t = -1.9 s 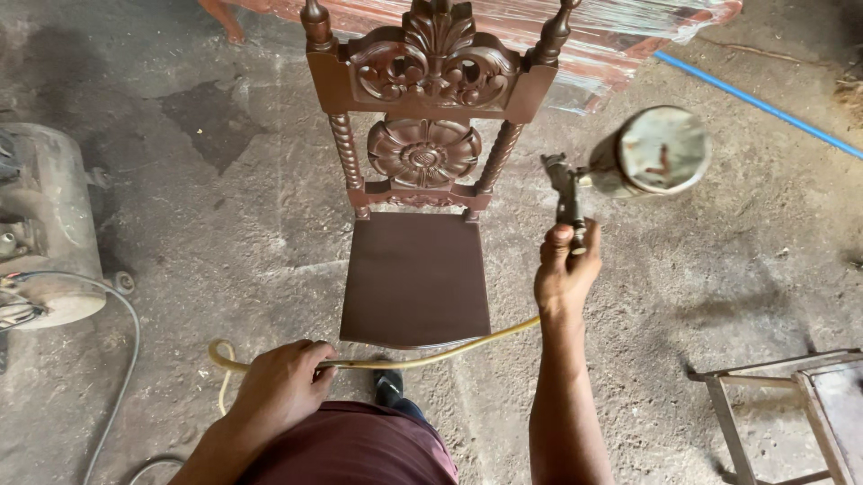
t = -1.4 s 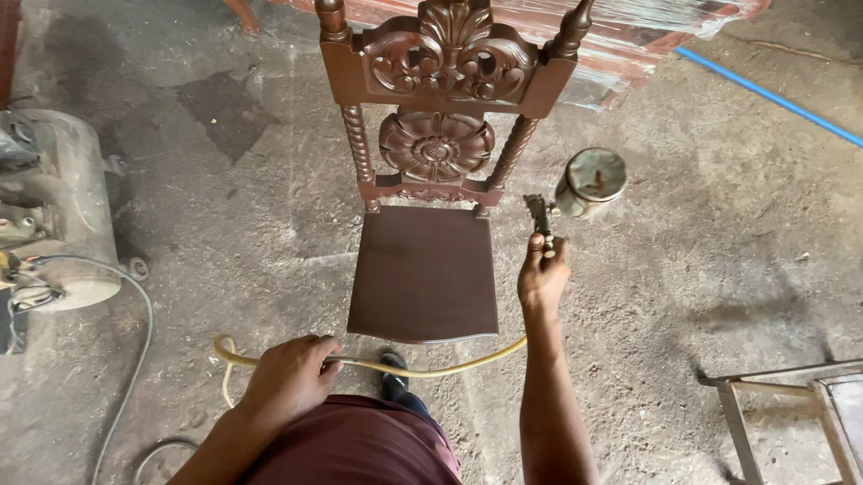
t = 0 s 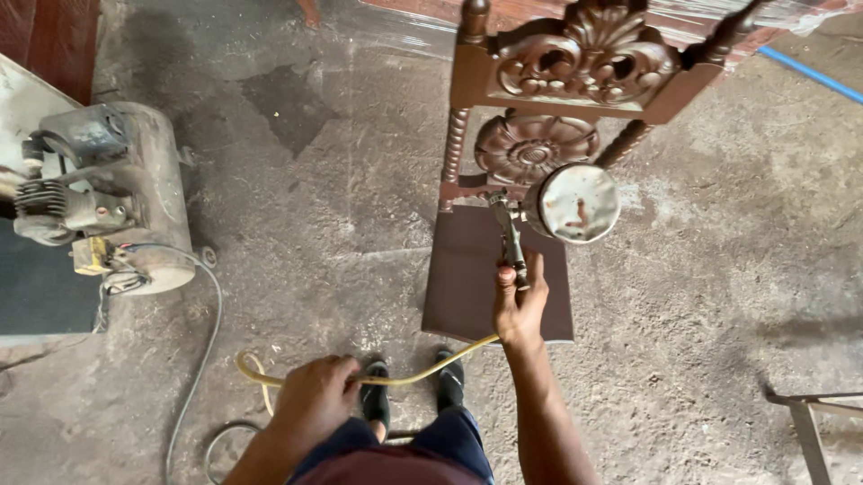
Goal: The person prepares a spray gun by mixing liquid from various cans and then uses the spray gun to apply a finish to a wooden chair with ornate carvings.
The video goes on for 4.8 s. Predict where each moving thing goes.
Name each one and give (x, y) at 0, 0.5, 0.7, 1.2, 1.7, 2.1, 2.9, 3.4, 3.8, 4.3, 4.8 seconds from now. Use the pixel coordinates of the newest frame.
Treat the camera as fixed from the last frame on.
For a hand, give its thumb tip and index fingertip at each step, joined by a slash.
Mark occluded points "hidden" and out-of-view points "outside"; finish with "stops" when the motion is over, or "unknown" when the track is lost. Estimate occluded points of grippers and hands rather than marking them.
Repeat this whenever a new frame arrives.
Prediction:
metal spray gun with paint cup: (542, 216) (496, 209) (503, 203) (566, 170) (541, 193) (582, 156) (527, 266) (678, 234) (616, 205) (594, 209) (603, 232)
yellow air hose: (378, 381) (354, 392) (357, 390) (364, 374) (370, 386) (373, 377) (395, 420) (443, 400) (455, 406) (454, 412) (451, 416)
left hand: (358, 383)/(354, 374) (342, 391)/(341, 380) (339, 390)/(342, 375) (346, 382)/(346, 369) (351, 383)/(349, 373) (356, 382)/(355, 371) (377, 419)/(378, 403) (427, 412)/(421, 404) (441, 414)/(433, 406) stops
right hand: (503, 266)/(506, 253) (464, 249)/(478, 262) (467, 249)/(481, 260) (500, 236)/(513, 221) (496, 249)/(511, 252) (517, 230)/(531, 222) (500, 308)/(505, 295) (629, 277)/(614, 257) (581, 265)/(575, 252) (569, 270)/(562, 258) (560, 271)/(561, 277)

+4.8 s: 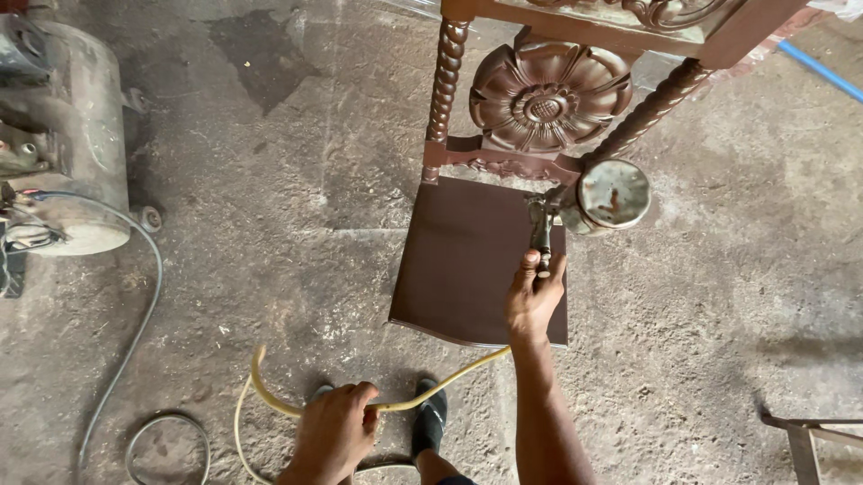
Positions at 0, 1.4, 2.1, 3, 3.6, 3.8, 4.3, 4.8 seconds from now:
metal spray gun with paint cup: (583, 209) (508, 213) (623, 243) (508, 209) (585, 234) (555, 225) (503, 212) (557, 238)
yellow air hose: (388, 407) (399, 416) (406, 415) (403, 426) (403, 425) (406, 428) (411, 431) (421, 435)
left hand: (375, 410)/(372, 395) (386, 419)/(385, 403) (391, 419)/(389, 405) (392, 430)/(387, 420) (392, 429)/(388, 418) (395, 433)/(389, 425) (401, 435)/(396, 423) (408, 436)/(405, 425)
right hand: (527, 250)/(530, 259) (485, 260)/(486, 264) (576, 266)/(567, 270) (482, 252)/(488, 260) (542, 258)/(541, 267) (523, 257)/(518, 268) (481, 257)/(487, 264) (526, 276)/(527, 286)

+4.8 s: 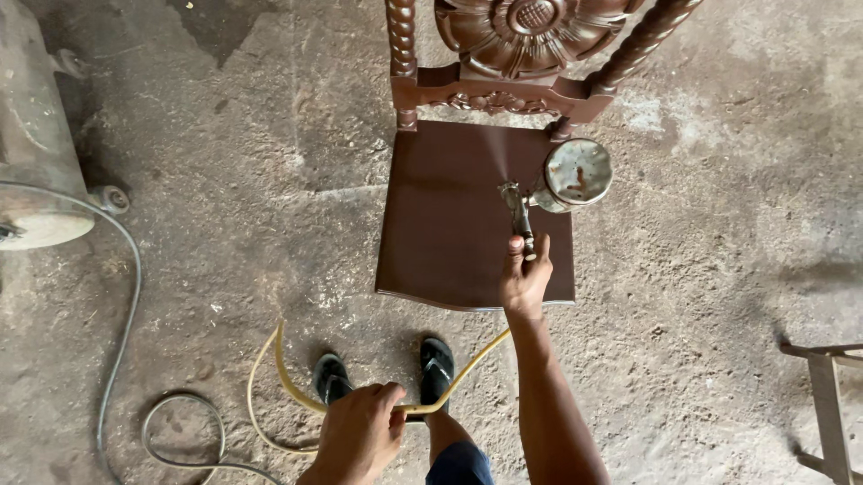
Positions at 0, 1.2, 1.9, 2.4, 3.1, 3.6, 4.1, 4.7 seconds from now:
metal spray gun with paint cup: (550, 191) (627, 192) (627, 178) (625, 172) (607, 193) (661, 201) (607, 192) (606, 305)
yellow air hose: (414, 410) (426, 404) (434, 406) (434, 406) (438, 413) (441, 410) (431, 406) (231, 397)
left hand: (400, 411)/(396, 400) (413, 410)/(411, 390) (422, 411)/(420, 393) (422, 412)/(422, 391) (428, 413)/(424, 398) (429, 414)/(427, 397) (415, 410)/(409, 395) (340, 452)/(338, 429)
right hand: (516, 239)/(520, 247) (581, 235)/(570, 239) (587, 233)/(573, 230) (575, 230)/(567, 225) (576, 242)/(574, 242) (608, 247)/(604, 245) (575, 234)/(575, 239) (563, 362)/(546, 345)

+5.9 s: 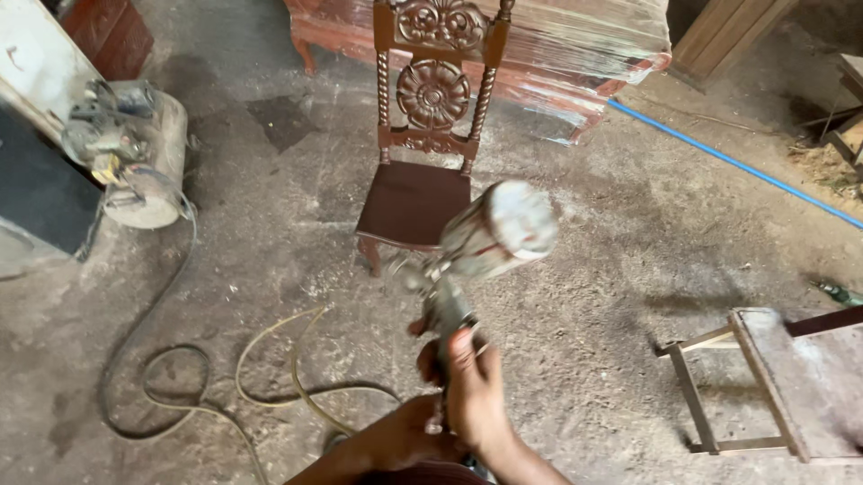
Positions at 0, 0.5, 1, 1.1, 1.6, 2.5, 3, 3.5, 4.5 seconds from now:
metal spray gun with paint cup: (472, 253) (843, 176) (631, 168) (597, 157) (498, 116) (517, 133) (515, 139) (520, 130) (545, 90)
yellow air hose: (307, 393) (448, 414) (445, 253) (445, 244) (450, 235) (445, 227) (448, 229) (453, 221) (459, 218)
left hand: (457, 447)/(467, 428) (388, 412)/(385, 408) (425, 256)/(427, 248) (426, 249)/(426, 242) (434, 239)/(426, 239) (426, 229)/(420, 228) (430, 230)/(424, 230) (435, 222)/(429, 218) (439, 223)/(434, 217)
right hand: (469, 331)/(424, 332) outside/(797, 191) (611, 196)/(585, 210) (580, 188)/(560, 201) (491, 143)/(489, 152) (504, 155)/(501, 169) (506, 160)/(504, 174) (511, 151)/(508, 166) (534, 119)/(530, 132)

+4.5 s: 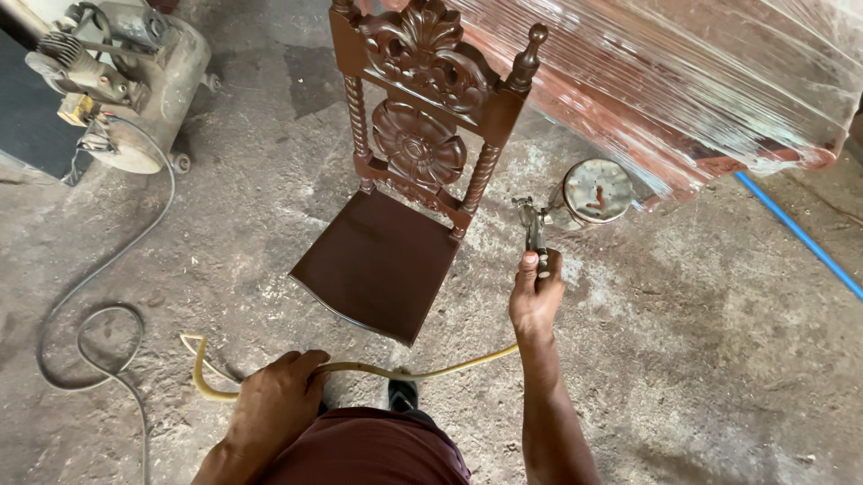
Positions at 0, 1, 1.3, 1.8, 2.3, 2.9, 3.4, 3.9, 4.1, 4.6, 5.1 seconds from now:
metal spray gun with paint cup: (569, 207) (619, 171) (627, 144) (473, 91) (428, 15) outside (397, 123) (372, 193) (366, 172) (347, 145) (311, 86)
yellow air hose: (359, 366) (364, 364) (366, 365) (332, 376) (275, 348) (181, 258) (162, 175) (175, 136) (174, 134) (158, 126) (189, 113)
left hand: (319, 372)/(323, 354) (327, 373)/(328, 354) (332, 372)/(332, 354) (300, 393)/(297, 371) (243, 371)/(240, 353) (143, 266)/(150, 247) (128, 157)/(142, 144) (156, 113)/(171, 110) (155, 111)/(171, 108) (143, 103)/(158, 101) (174, 96)/(186, 95)
right hand: (529, 253)/(531, 256) (572, 230)/(568, 238) (576, 211)/(572, 217) (453, 163)/(465, 148) (404, 92)/(445, 90) (414, 13)/(423, 52) (353, 150)/(364, 165) (335, 201)/(334, 216) (327, 180)/(324, 196) (311, 144)/(320, 166) (258, 89)/(287, 121)

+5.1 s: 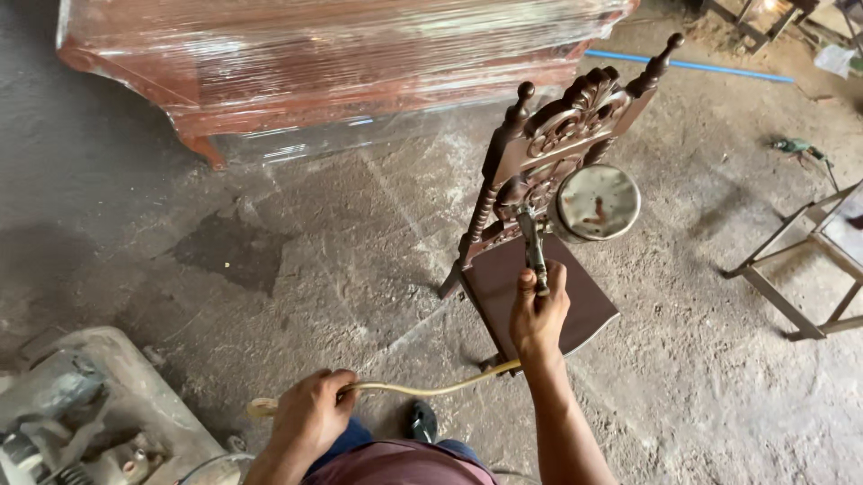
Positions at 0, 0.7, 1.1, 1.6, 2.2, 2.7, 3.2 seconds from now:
metal spray gun with paint cup: (569, 218) (533, 298) (485, 407) outside outside outside outside
yellow air hose: (384, 387) (330, 344) (308, 312) outside outside outside outside
left hand: (354, 393)/(354, 379) (299, 333)/(303, 325) (332, 387)/(351, 372) outside outside outside outside
right hand: (525, 270)/(534, 272) (462, 325)/(491, 317) (424, 446)/(452, 425) outside outside outside outside

